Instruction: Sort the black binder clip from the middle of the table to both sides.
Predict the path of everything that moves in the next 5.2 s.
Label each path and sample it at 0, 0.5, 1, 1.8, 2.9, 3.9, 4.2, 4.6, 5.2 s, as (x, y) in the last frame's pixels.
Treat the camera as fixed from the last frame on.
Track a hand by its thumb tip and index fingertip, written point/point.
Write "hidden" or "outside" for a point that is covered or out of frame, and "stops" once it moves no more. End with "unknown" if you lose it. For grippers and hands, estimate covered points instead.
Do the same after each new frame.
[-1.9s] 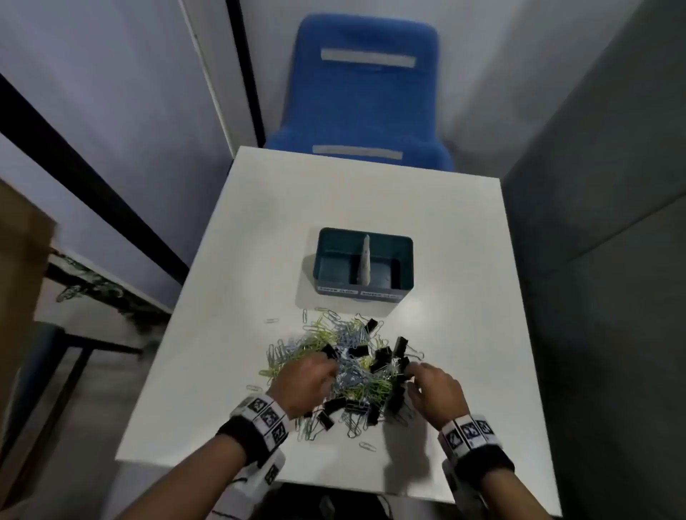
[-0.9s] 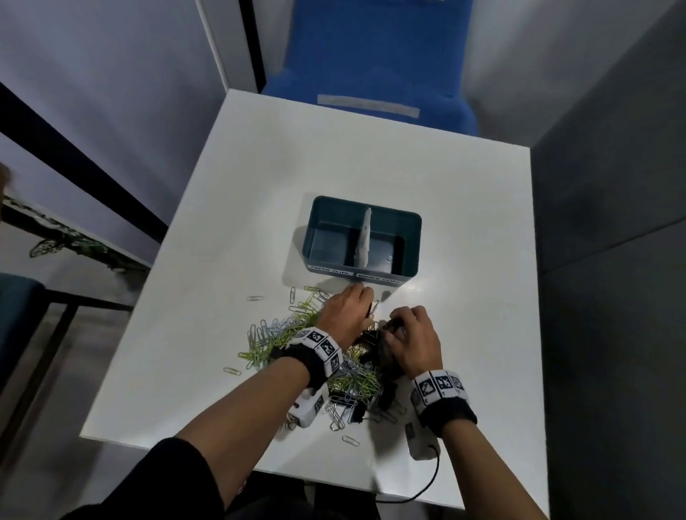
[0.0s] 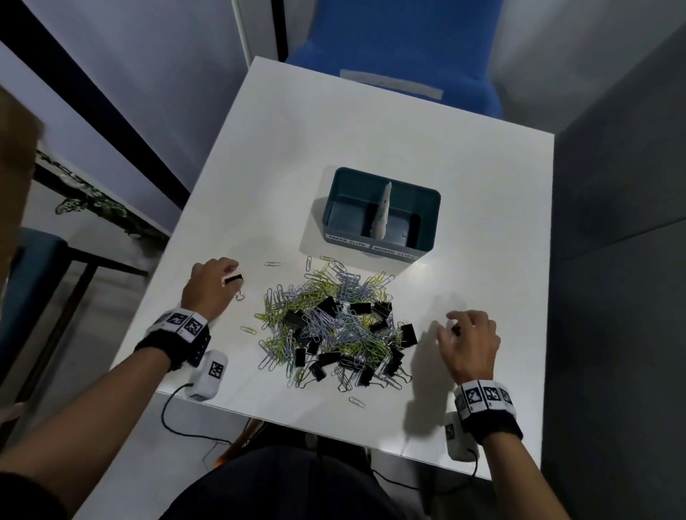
black binder clip: (294, 319) (310, 317) (324, 314) (222, 301) (208, 318) stops
black binder clip: (407, 335) (406, 336) (417, 332) (488, 336) (484, 346) stops
black binder clip: (300, 357) (300, 357) (300, 357) (300, 357) (301, 359) (220, 343) stops
black binder clip: hidden hidden hidden (396, 366) (387, 360) (423, 341) (462, 355) stops
left hand: (239, 282)/(237, 269) (310, 332)/(312, 302) (319, 323)/(325, 301) (224, 309)/(228, 304) (302, 371)/(307, 347) (214, 338)/(213, 324) (273, 379)/(273, 363) (313, 393)/(332, 375) (313, 342)/(322, 331)
right hand: (438, 325)/(448, 319) (401, 348)/(401, 325) (410, 345)/(413, 325) (475, 341)/(483, 326) (379, 380)/(385, 348) (416, 352)/(423, 334) (455, 356)/(464, 346) (406, 367)/(414, 354) (367, 366)/(373, 360)

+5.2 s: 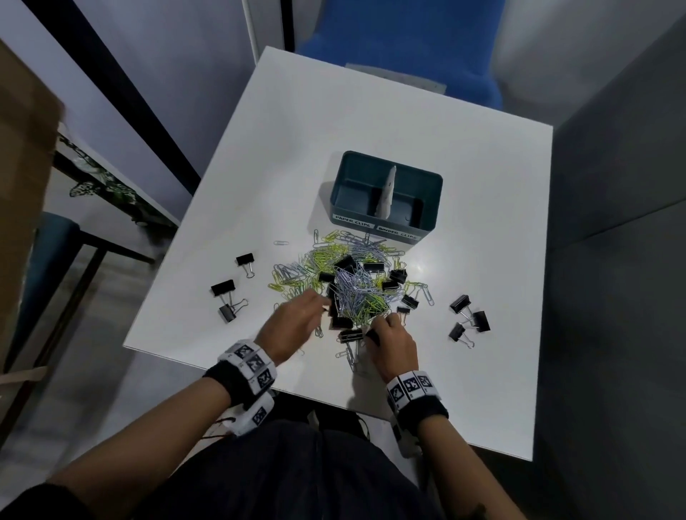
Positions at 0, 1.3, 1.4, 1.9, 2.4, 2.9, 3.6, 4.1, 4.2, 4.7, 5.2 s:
black binder clip: (372, 336) (447, 329) stops
black binder clip: (345, 264) (345, 264) (349, 261) (355, 271) (333, 273) (346, 274) (344, 278) (312, 255) (283, 246) (241, 252) (228, 258)
black binder clip: (409, 301) (409, 301) (409, 301) (416, 302) (423, 303) (471, 303) (444, 292) stops
black binder clip: (398, 276) (398, 276) (398, 276) (398, 276) (398, 276) (398, 276) (393, 282) (419, 283) (440, 287) (459, 289) (462, 288)
left hand: (320, 314)/(329, 304) (318, 274)/(324, 267) (338, 271)/(343, 260) (348, 286)/(354, 263) (328, 269)/(339, 267) (352, 281)/(345, 266) (341, 289)/(341, 267) (316, 258)/(321, 249) (287, 248)/(291, 242) (244, 256)/(239, 243) (320, 304)/(330, 283)
right hand: (370, 340)/(376, 334) (449, 330)/(444, 319) (440, 322)/(436, 312) (393, 320)/(392, 294) (417, 306)/(415, 291) (468, 309)/(471, 296) (388, 285)/(392, 278) (403, 285)/(412, 270) (427, 288)/(431, 273) (455, 290)/(455, 280) (393, 299)/(382, 278)

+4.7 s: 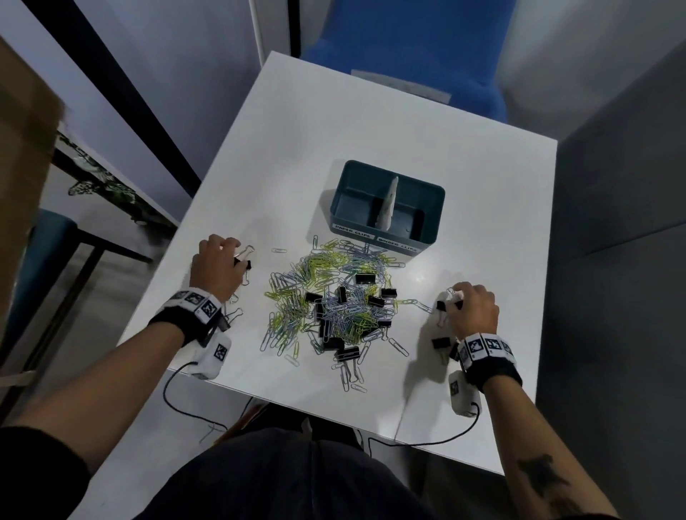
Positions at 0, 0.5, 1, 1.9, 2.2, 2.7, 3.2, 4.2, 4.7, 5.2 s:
black binder clip: (238, 259) (223, 266) stops
black binder clip: (313, 297) (317, 299) (322, 301) (307, 291) (242, 277) (235, 285) stops
black binder clip: (388, 293) (385, 292) (387, 299) (411, 295) (429, 290) (470, 301) (458, 291) stops
black binder clip: hidden hidden hidden (337, 354) (337, 354) (337, 354) (337, 354) (337, 333) (321, 294) (282, 279)
black binder clip: (347, 354) (347, 354) (347, 354) (347, 354) (347, 354) (347, 354) (347, 354) (353, 334) (374, 316) (460, 320)
left hand: (241, 263)/(237, 250) (316, 314)/(327, 293) (320, 303)/(322, 296) (311, 298)/(312, 290) (246, 282)/(248, 275) (231, 288)/(232, 275) (312, 360)/(316, 326) (344, 344)/(343, 313) (310, 313)/(337, 293) (292, 292)/(293, 278)
right hand: (454, 304)/(455, 294) (391, 311)/(381, 290) (384, 309)/(385, 293) (402, 295)/(396, 288) (423, 294)/(421, 284) (467, 305)/(467, 296) (370, 376)/(395, 329) (348, 344)/(356, 329) (369, 320)/(382, 306) (454, 323)/(460, 306)

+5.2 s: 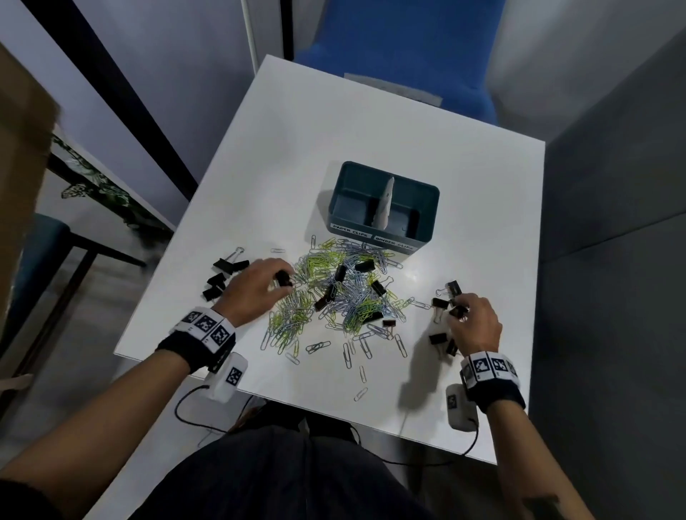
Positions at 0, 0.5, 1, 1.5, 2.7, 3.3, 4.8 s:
black binder clip: (283, 278) (244, 259) (241, 235) stops
black binder clip: (340, 273) (340, 273) (346, 262) hidden hidden (237, 280) (237, 280)
black binder clip: (378, 287) (378, 287) (379, 290) (379, 291) (454, 276) stops
left hand: (293, 291)/(293, 277) (248, 270)/(241, 255) (325, 286)/(354, 264) (332, 291)/(348, 278) (236, 255)/(252, 250) (313, 303)/(306, 273) (333, 325)/(332, 296)
right hand: (450, 319)/(455, 302) (440, 315)/(444, 303) (386, 309)/(370, 280) (380, 299)/(374, 285) (461, 295)/(460, 291) (398, 350)/(406, 334) (387, 337)/(387, 323)

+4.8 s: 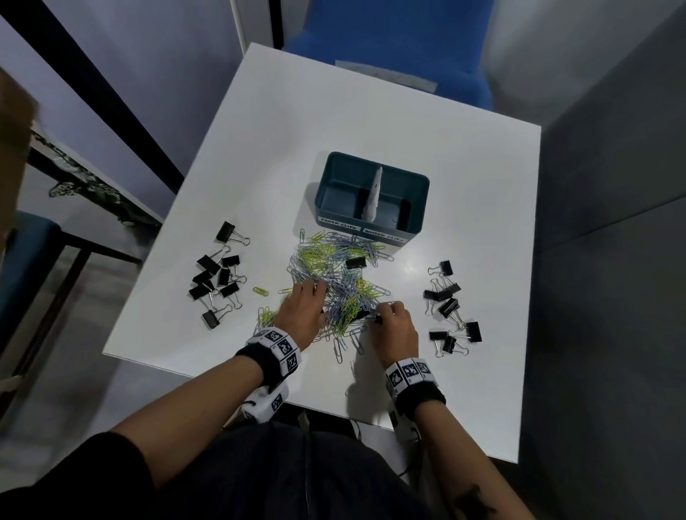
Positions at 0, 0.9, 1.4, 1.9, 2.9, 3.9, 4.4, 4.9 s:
black binder clip: hidden (287, 275) (247, 251) (249, 267) stops
small black binder clip: (379, 318) (454, 301) (448, 303) (436, 308) stops
black binder clip: (319, 294) (319, 294) (319, 294) (319, 294) (319, 294) (329, 284) (321, 289) (310, 281)
black binder clip: (361, 314) (361, 314) (361, 314) (361, 314) (361, 314) (367, 308) (370, 305) (391, 304)
left hand: (323, 320)/(322, 290) (297, 284)/(305, 267) (252, 256)/(257, 251) (265, 330)/(268, 306) (268, 345)/(252, 318) (331, 300)/(329, 273) (326, 299)/(319, 291) (316, 287)/(321, 275)
right hand: (378, 331)/(378, 317) (451, 306)/(444, 293) (439, 300)/(439, 293) (400, 361)/(400, 349) (356, 358)/(373, 349) (362, 316)/(359, 293) (367, 315)/(370, 303) (392, 303)/(399, 283)

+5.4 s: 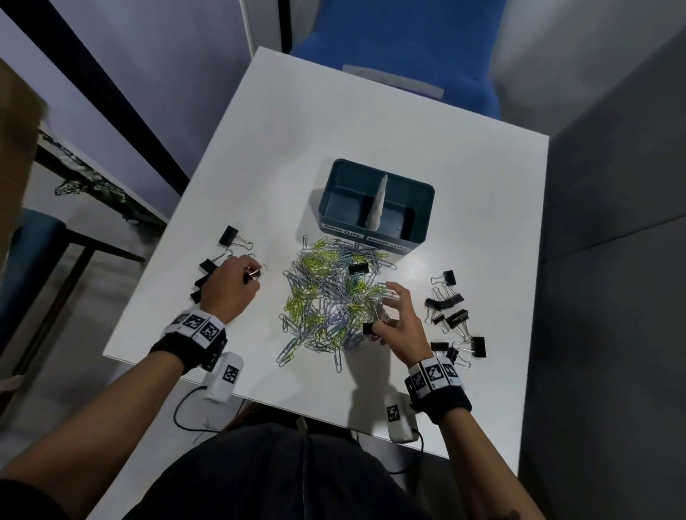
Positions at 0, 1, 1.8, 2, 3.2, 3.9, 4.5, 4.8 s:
black binder clip: (251, 276) (247, 295) stops
black binder clip: (370, 328) (434, 305) stops
black binder clip: (358, 268) (362, 264) (326, 276) (276, 259) (251, 249) stops
left hand: (253, 282)/(260, 270) (335, 281)/(373, 264) (329, 278)/(337, 272) (277, 261)/(284, 257) (335, 290)/(336, 262) (343, 301)/(349, 283) (334, 330)/(331, 293) (299, 344)/(285, 294)
right hand: (374, 326)/(383, 286) (441, 319)/(441, 309) (381, 295)/(384, 276) (354, 292)/(366, 262) (345, 289)/(347, 266) (350, 267)/(350, 252) (348, 306)/(372, 284) (345, 328)/(372, 293)

